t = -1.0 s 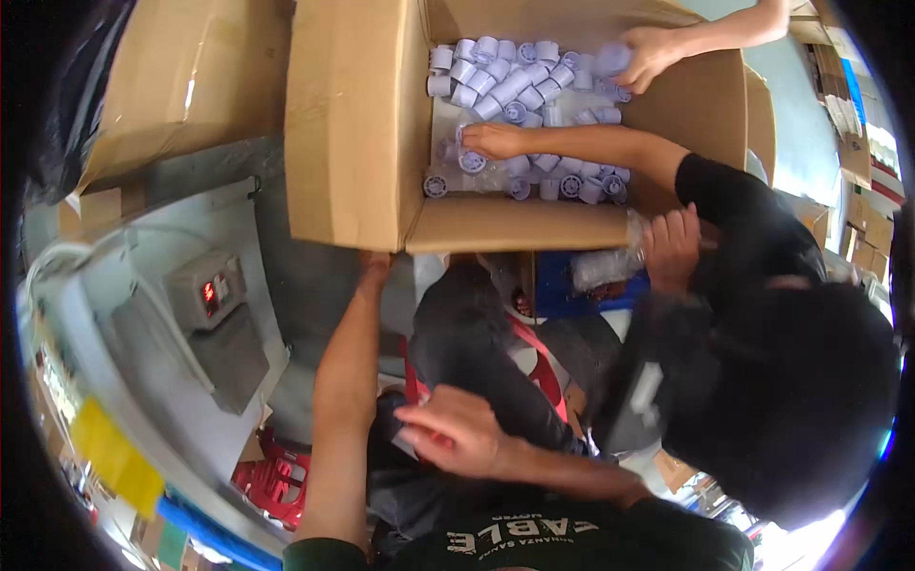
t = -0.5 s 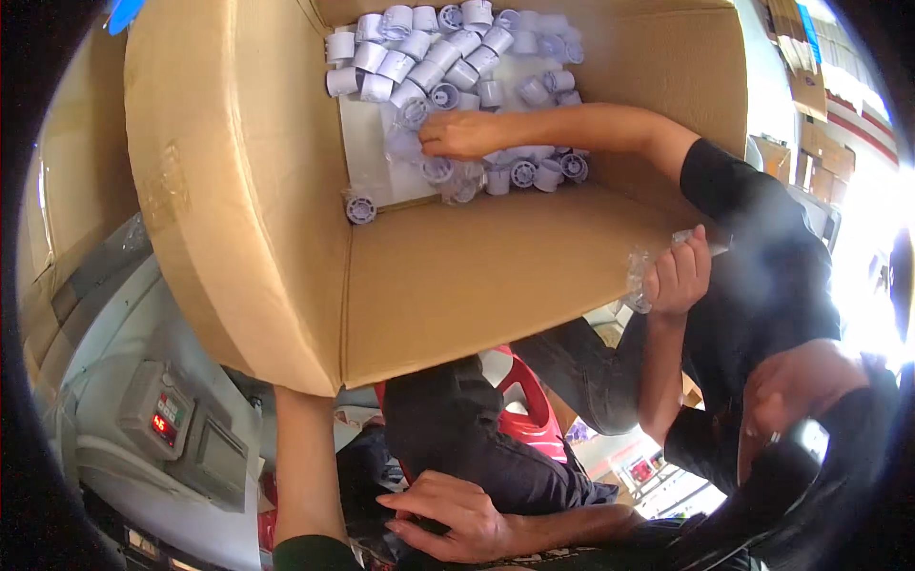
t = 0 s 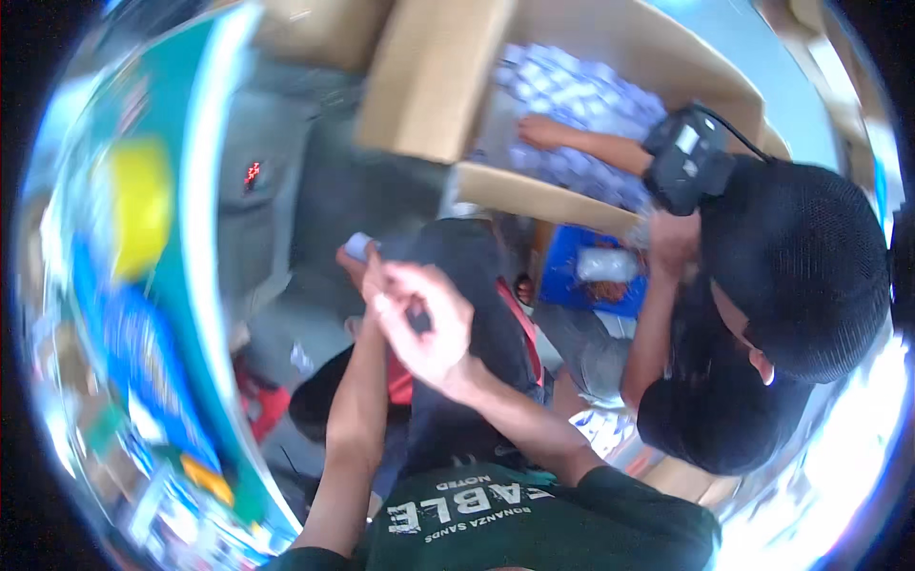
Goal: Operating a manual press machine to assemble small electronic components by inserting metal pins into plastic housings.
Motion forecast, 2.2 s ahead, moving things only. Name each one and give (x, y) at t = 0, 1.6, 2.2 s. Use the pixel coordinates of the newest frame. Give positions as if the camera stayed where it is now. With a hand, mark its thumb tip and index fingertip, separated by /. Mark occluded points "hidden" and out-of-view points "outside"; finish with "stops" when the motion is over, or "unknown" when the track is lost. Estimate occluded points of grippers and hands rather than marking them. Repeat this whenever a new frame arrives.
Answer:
white cylindrical plastic housing: (359, 247) (187, 529) (183, 533)
left hand: (368, 248)/(351, 250) (190, 556)/(169, 532) (188, 557)/(168, 529)
right hand: (382, 299)/(391, 269) (179, 406)/(158, 400) (178, 400)/(162, 395)

